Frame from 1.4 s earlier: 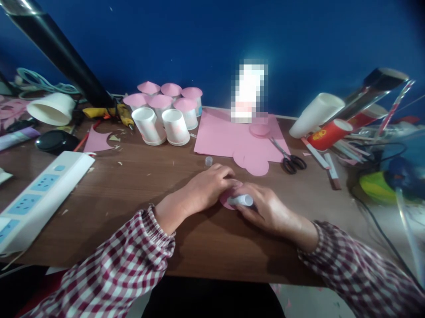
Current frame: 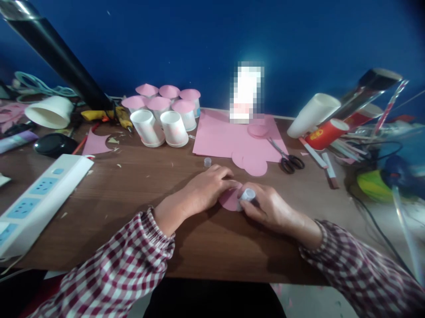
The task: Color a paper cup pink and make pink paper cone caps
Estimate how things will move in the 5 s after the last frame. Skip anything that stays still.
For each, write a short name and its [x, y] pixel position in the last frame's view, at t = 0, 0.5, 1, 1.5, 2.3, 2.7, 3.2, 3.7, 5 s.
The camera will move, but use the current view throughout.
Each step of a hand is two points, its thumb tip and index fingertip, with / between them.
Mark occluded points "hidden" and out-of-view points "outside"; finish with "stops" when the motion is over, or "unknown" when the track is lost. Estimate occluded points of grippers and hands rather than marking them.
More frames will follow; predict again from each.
white glue stick: [246, 198] [248, 194] [282, 157] [307, 151] [315, 152] stops
slit pink paper circle: [230, 197] [230, 196] [234, 195] [236, 196] [235, 195] [244, 179] [241, 173] stops
left hand: [223, 187]/[239, 187] [227, 189]/[240, 189] [226, 188]/[238, 178] [231, 193]/[236, 185] [235, 187]/[240, 173] [241, 180]/[237, 173] [240, 178]/[236, 178] [242, 179]/[238, 177] [245, 180]/[237, 168]
right hand: [242, 199]/[242, 201] [246, 193]/[243, 194] [284, 161]/[280, 158] [306, 155]/[308, 151] [247, 189]/[242, 179] [252, 184]/[253, 185] [249, 178]/[252, 179] [249, 174]/[255, 180] [245, 185]/[250, 178]

